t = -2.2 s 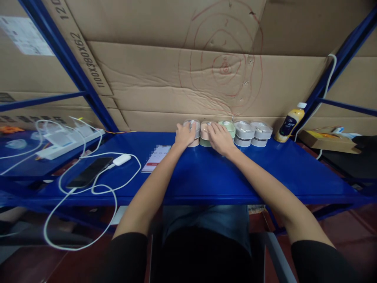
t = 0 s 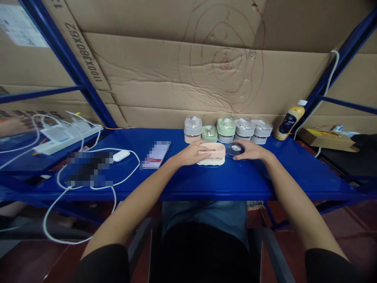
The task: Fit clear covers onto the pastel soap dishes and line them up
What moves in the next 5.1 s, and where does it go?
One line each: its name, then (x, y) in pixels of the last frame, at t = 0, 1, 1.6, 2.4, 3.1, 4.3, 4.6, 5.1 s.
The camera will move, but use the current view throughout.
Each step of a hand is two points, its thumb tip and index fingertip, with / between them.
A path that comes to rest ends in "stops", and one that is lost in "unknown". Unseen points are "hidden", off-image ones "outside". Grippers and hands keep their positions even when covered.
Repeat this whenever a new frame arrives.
pink soap dish: (211, 152) (210, 152) (218, 157) (217, 158) (210, 154) (192, 157) (192, 160) (188, 151)
green soap dish: (209, 135) (209, 135) (209, 135) (209, 135) (209, 135) (219, 156) (233, 157) (225, 162)
clear cover: (236, 149) (236, 147) (221, 152) (218, 154) (210, 149) (192, 147) (193, 150) (188, 147)
clear cover: (209, 130) (209, 130) (209, 130) (209, 130) (209, 130) (218, 149) (233, 151) (226, 153)
left hand: (212, 155)/(212, 155) (210, 158)/(209, 145) (213, 169)/(211, 133) (215, 171)/(212, 136) (208, 154)/(209, 137) (200, 147)/(192, 144) (208, 157)/(200, 150) (220, 176)/(221, 143)
right hand: (233, 159)/(230, 143) (235, 158)/(231, 142) (221, 163)/(213, 144) (219, 167)/(207, 149) (211, 167)/(212, 142) (207, 150)/(219, 142) (227, 164)/(226, 145) (229, 168)/(217, 145)

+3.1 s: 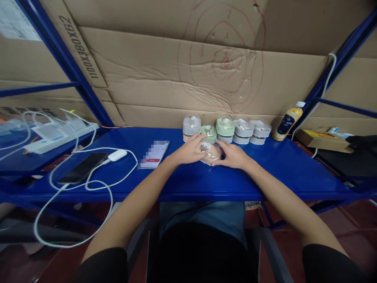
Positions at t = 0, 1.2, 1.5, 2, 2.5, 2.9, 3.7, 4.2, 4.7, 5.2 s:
pink soap dish: (210, 154) (192, 157) (192, 160) (188, 151) (188, 151) (188, 151) (188, 151) (188, 151) (188, 151) (190, 156)
green soap dish: (209, 134) (219, 157) (233, 158) (225, 163) (227, 161) (228, 161) (222, 140) (228, 160) (227, 161) (222, 160)
clear cover: (210, 149) (192, 147) (192, 150) (188, 147) (188, 147) (188, 147) (188, 147) (188, 147) (188, 147) (190, 151)
clear cover: (209, 130) (218, 149) (233, 152) (225, 153) (246, 148) (247, 147) (248, 146) (244, 140) (234, 143) (223, 154)
left hand: (207, 154)/(208, 137) (199, 147)/(191, 143) (208, 158)/(199, 150) (219, 177)/(221, 144) (225, 170)/(226, 160) (226, 168)/(228, 162) (219, 149)/(217, 147) (226, 169)/(224, 162) (226, 172)/(224, 145) (195, 139)/(183, 136)
right hand: (211, 167)/(211, 142) (206, 150)/(219, 142) (226, 165)/(225, 145) (229, 168)/(216, 145) (244, 159)/(240, 143) (243, 159)/(239, 142) (241, 155)/(241, 140) (238, 149)/(241, 135) (235, 156)/(232, 134) (224, 170)/(214, 146)

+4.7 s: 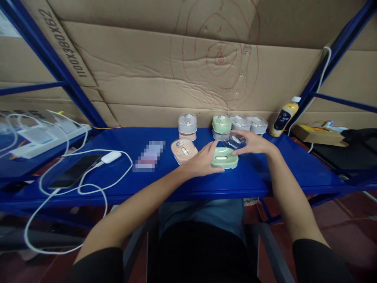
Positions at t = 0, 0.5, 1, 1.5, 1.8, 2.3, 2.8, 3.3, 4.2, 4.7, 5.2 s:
pink soap dish: (184, 152) (186, 155) (188, 156) (189, 157) (189, 157) (189, 156) (195, 153) (210, 155) (210, 155) (206, 148) (206, 144)
green soap dish: (224, 159) (219, 158) (219, 159) (218, 159) (218, 158) (220, 157) (225, 137) (209, 138) (210, 139) (207, 134) (206, 132)
clear cover: (183, 147) (186, 150) (188, 149) (190, 148) (190, 148) (190, 147) (195, 147) hidden hidden hidden hidden
clear cover: (231, 141) (220, 153) (219, 153) (218, 153) (218, 153) (220, 152) (227, 133) (210, 133) (211, 133) (207, 129) (206, 126)
left hand: (224, 170)/(221, 143) (191, 138)/(179, 136) (197, 142)/(182, 138) (200, 147)/(184, 138) (200, 146)/(185, 137) (200, 145)/(184, 138) (201, 141)/(192, 134) (216, 156)/(201, 134) (212, 152)/(204, 145) (205, 145)/(199, 138) (204, 149)/(202, 148)
right hand: (232, 153)/(229, 131) (221, 168)/(211, 145) (220, 169)/(210, 145) (218, 169)/(210, 145) (223, 171)/(214, 142) (226, 169)/(216, 144) (224, 145)/(229, 125) (201, 142)/(215, 130) (212, 153)/(221, 151) (211, 147)/(217, 148) (207, 149)/(208, 149)

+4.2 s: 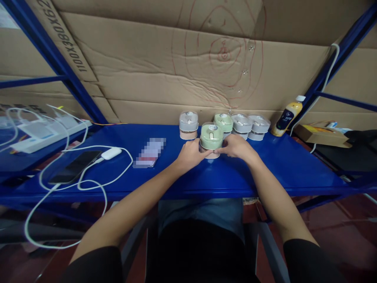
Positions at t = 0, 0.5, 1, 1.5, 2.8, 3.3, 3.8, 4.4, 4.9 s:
pink soap dish: (211, 153) (207, 146) (207, 142) (205, 134) stops
green soap dish: (211, 138) (208, 132) (207, 130) (206, 123) stops
grey soap dish: (188, 123) (188, 123) (188, 123) (186, 122) (213, 152) (214, 156) (213, 149) (202, 143) (217, 155)
clear cover: (212, 131) (208, 126) (207, 124) (206, 118) stops
clear cover: (188, 117) (188, 117) (188, 117) (186, 117) (213, 145) (218, 139) (228, 142) (239, 144) (232, 136)
left hand: (212, 151)/(204, 144) (206, 143)/(200, 136) (205, 147)/(203, 146) (198, 139)/(198, 133) (207, 161)/(213, 137) (208, 168)/(213, 139) (208, 154)/(212, 152) (197, 149)/(196, 148) (214, 166)/(215, 143)
right hand: (213, 151)/(221, 149) (212, 145)/(218, 146) (208, 147)/(208, 147) (209, 144)/(206, 138) (212, 157)/(206, 133) (216, 148)/(215, 137) unknown

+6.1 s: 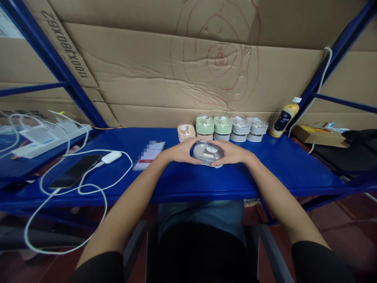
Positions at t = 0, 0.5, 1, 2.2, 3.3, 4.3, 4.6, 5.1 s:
grey soap dish: (208, 154) (206, 157) (190, 144) (188, 135) stops
pink soap dish: (186, 133) (183, 139) (174, 157) (174, 156) (220, 155) (208, 149) (209, 155) (194, 147)
clear cover: (209, 149) (208, 152) (191, 140) (188, 129) stops
clear cover: (186, 129) (184, 134) hidden hidden (221, 143) (237, 144) (235, 145) (233, 149)
left hand: (200, 159)/(205, 139) (189, 138)/(184, 132) (186, 137)/(180, 136) (189, 146)/(180, 140) (211, 168)/(210, 139) (202, 153)/(204, 152) (204, 156)/(204, 154) (195, 155)/(191, 151)
right hand: (211, 167)/(205, 142) (218, 168)/(213, 148) (188, 152)/(203, 141) (196, 152)/(202, 151) (230, 154)/(222, 139) (238, 153)/(233, 138) (237, 155)/(232, 140) (236, 162)/(230, 143)

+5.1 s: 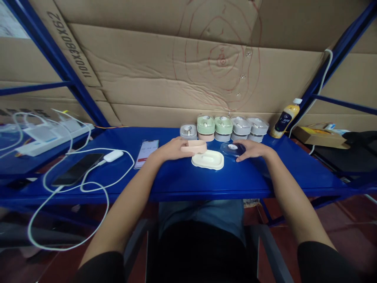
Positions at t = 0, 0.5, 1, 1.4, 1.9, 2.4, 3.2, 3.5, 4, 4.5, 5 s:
pink soap dish: (206, 137) (206, 137) (206, 137) (206, 137) (206, 137) (206, 137) (206, 137) (206, 137) (206, 137) (189, 137) (185, 137)
green soap dish: (206, 127) (206, 127) (206, 127) (206, 127) (206, 127) (206, 127) (206, 127) (206, 127) (206, 127) (188, 126) (184, 126)
grey soap dish: (188, 133) (188, 133) (188, 133) (188, 133) (188, 133) (188, 133) (188, 133) (188, 133) (188, 133) (171, 136) (167, 136)
pink soap dish: (194, 147) (210, 155) (214, 158) (215, 158) (215, 157) (215, 156) (187, 114) (188, 124) (186, 125) (171, 125) (167, 125)
clear cover: (206, 121) (206, 121) (206, 121) (206, 121) (206, 121) (206, 121) (206, 121) (206, 121) (206, 121) (188, 120) (184, 120)
clear cover: (233, 149) (232, 146) (230, 141) (219, 149) (215, 151) (215, 151) (185, 110) (188, 119) (186, 120) (171, 120) (167, 120)
green soap dish with clear cover: (224, 126) (224, 126) (224, 126) (224, 126) (224, 126) (224, 126) (224, 126) (224, 126) (224, 126) (207, 125) (202, 125)
grey soap dish with clear cover: (223, 138) (223, 138) (223, 138) (223, 138) (223, 138) (223, 138) (223, 138) (223, 138) (223, 138) (207, 137) (202, 137)
grey soap dish with clear cover: (242, 126) (242, 126) (242, 126) (242, 126) (242, 126) (242, 126) (242, 126) (242, 126) (242, 126) (225, 125) (220, 125)
grey soap dish with clear cover: (240, 138) (240, 138) (240, 138) (240, 138) (240, 138) (240, 138) (240, 138) (240, 138) (240, 138) (223, 138) (219, 138)
grey soap dish with clear cover: (259, 127) (259, 127) (259, 127) (259, 127) (259, 127) (259, 127) (259, 127) (259, 127) (256, 126) (242, 125) (237, 126)
grey soap dish with clear cover: (256, 138) (256, 138) (256, 138) (256, 138) (256, 138) (256, 138) (256, 138) (256, 138) (253, 138) (239, 138) (235, 138)
left hand: (195, 155)/(192, 151) (208, 163)/(207, 152) (209, 167)/(213, 150) (214, 169)/(207, 134) (213, 168)/(211, 141) (214, 168)/(211, 142) (190, 122)/(175, 114) (195, 123)/(179, 119) (182, 116)/(177, 121) (164, 112)/(165, 121) (161, 115)/(155, 119)
right hand: (236, 162)/(230, 143) (232, 156)/(230, 143) (229, 153)/(227, 137) (221, 161)/(214, 143) (217, 165)/(210, 146) (215, 165)/(208, 146) (279, 117)/(273, 121) unknown

